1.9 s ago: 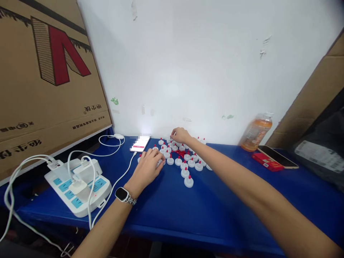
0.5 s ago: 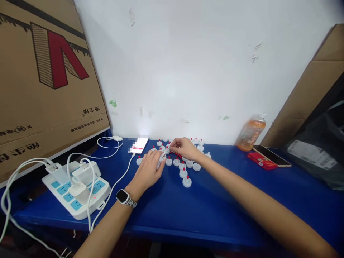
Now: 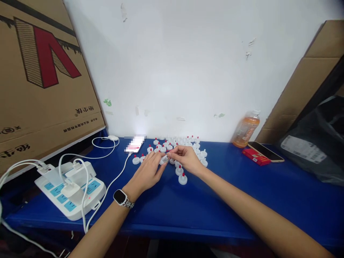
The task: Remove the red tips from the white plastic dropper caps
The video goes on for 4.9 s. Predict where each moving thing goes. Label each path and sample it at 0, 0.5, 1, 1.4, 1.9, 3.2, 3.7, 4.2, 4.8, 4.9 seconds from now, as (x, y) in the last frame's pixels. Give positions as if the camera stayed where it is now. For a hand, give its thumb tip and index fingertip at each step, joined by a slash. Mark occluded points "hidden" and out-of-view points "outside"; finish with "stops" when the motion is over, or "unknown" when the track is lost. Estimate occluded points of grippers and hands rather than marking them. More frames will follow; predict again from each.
white plastic dropper cap: hidden hidden hidden hidden hidden (171, 170) (164, 165) (161, 157) (163, 157) (164, 156)
left hand: (167, 163)/(168, 159) (169, 166)/(169, 149) (163, 162)/(167, 162) (159, 160)/(163, 160) (159, 159)/(163, 159) (163, 162)/(165, 159) (166, 168)/(165, 163) (163, 161)/(164, 154) (166, 161)/(166, 154) (166, 160)/(167, 152)
right hand: (168, 155)/(170, 156) (164, 155)/(168, 159) (168, 152)/(167, 153) (165, 134)/(167, 137) (163, 135)/(163, 132) (169, 151)/(171, 155) (172, 149)/(172, 149) (169, 149)/(169, 150) (165, 150)/(167, 154) (165, 149)/(168, 154)

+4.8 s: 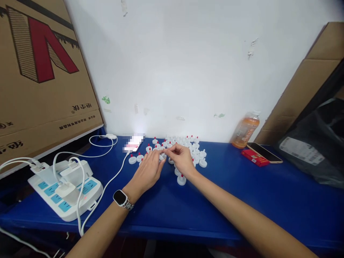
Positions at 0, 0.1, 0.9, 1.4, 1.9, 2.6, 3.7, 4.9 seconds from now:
white plastic dropper cap: hidden hidden hidden hidden (170, 136) (164, 156) (168, 159) hidden
left hand: (164, 160)/(165, 153) (165, 160)/(166, 152) (162, 157)/(162, 148) (162, 159)/(164, 154) (161, 158)/(163, 151) (166, 161)/(168, 155) (168, 163)/(171, 146) (161, 158)/(163, 157)
right hand: (164, 149)/(166, 153) (164, 149)/(167, 154) (169, 145)/(169, 146) (170, 134)/(172, 135) (170, 136)/(170, 136) (176, 155)/(178, 153) (168, 156)/(173, 159) (167, 134)/(169, 131)

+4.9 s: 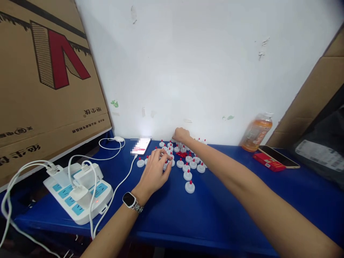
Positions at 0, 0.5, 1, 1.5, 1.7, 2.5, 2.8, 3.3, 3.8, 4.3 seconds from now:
white plastic dropper cap: hidden (171, 154) (173, 161) (172, 162) (172, 162) (171, 159) (174, 161) (193, 156) stops
left hand: (170, 162)/(172, 161) (175, 160)/(173, 149) (177, 164)/(175, 163) (176, 164)/(174, 163) (176, 164)/(174, 162) (174, 162)/(173, 161) (179, 164)/(178, 162) (197, 159)/(196, 150) (196, 164)/(196, 147) (197, 162)/(195, 148)
right hand: (174, 137)/(176, 134) (173, 148)/(173, 150) (181, 154)/(183, 153) (182, 153)/(182, 153) (181, 152)/(182, 153) (182, 150)/(182, 150) (192, 155)/(192, 155) (199, 152)/(199, 153) (197, 154)/(199, 158) (199, 153)/(200, 156)

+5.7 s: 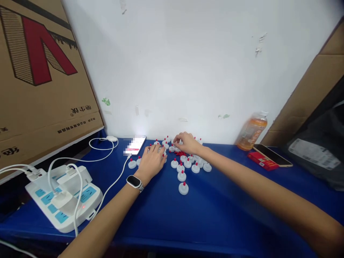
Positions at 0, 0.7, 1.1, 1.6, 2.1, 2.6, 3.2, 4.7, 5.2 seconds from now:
white plastic dropper cap: hidden (175, 142) (168, 152) (163, 154) (167, 158) (172, 161) (170, 156) hidden hidden
left hand: (167, 155)/(166, 148) (172, 161)/(173, 158) (170, 157)/(169, 151) (165, 158)/(163, 157) (169, 161)/(168, 160) (175, 166)/(175, 162) (173, 162)/(170, 144) (173, 161)/(173, 153) (171, 162)/(171, 156)
right hand: (173, 143)/(173, 143) (176, 140)/(177, 141) (171, 145)/(171, 150) (169, 151)/(168, 153) (170, 151)/(173, 153) (174, 153)/(175, 156) (173, 150)/(177, 152) (174, 147)/(173, 151) (179, 152)/(178, 155)

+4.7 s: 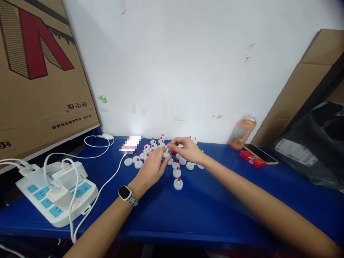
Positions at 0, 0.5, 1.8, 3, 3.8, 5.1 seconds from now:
white plastic dropper cap: hidden hidden hidden hidden (179, 143) (164, 154)
left hand: (169, 157)/(169, 150) (167, 159)/(167, 153) (170, 160)/(170, 159) (165, 161)/(171, 157) (171, 155)/(171, 154) (166, 157)/(166, 158)
right hand: (170, 144)/(169, 148) (175, 150)/(174, 153) (171, 148)/(172, 150) (168, 137)/(166, 137) (179, 142)/(180, 143) (174, 151)/(173, 151)

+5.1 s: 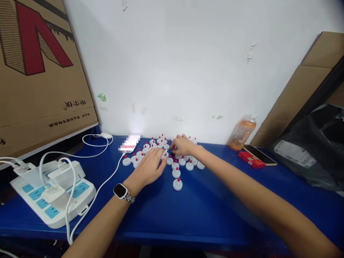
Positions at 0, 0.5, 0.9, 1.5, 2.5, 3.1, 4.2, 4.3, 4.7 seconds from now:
white plastic dropper cap: hidden hidden hidden hidden hidden (176, 141) (170, 158) stops
left hand: (166, 157)/(166, 158) (168, 158)/(167, 158) (170, 159)/(170, 153) (170, 159)/(169, 146) (167, 159)/(168, 153) (167, 159)/(168, 154) (172, 161)/(173, 157) stops
right hand: (174, 151)/(173, 151) (169, 146)/(168, 145) (170, 146)/(172, 147) (168, 147)/(171, 153) (171, 139)/(168, 139) (177, 139)/(177, 139) (176, 159)/(178, 159) (177, 158)/(177, 159) (176, 148)/(176, 147)

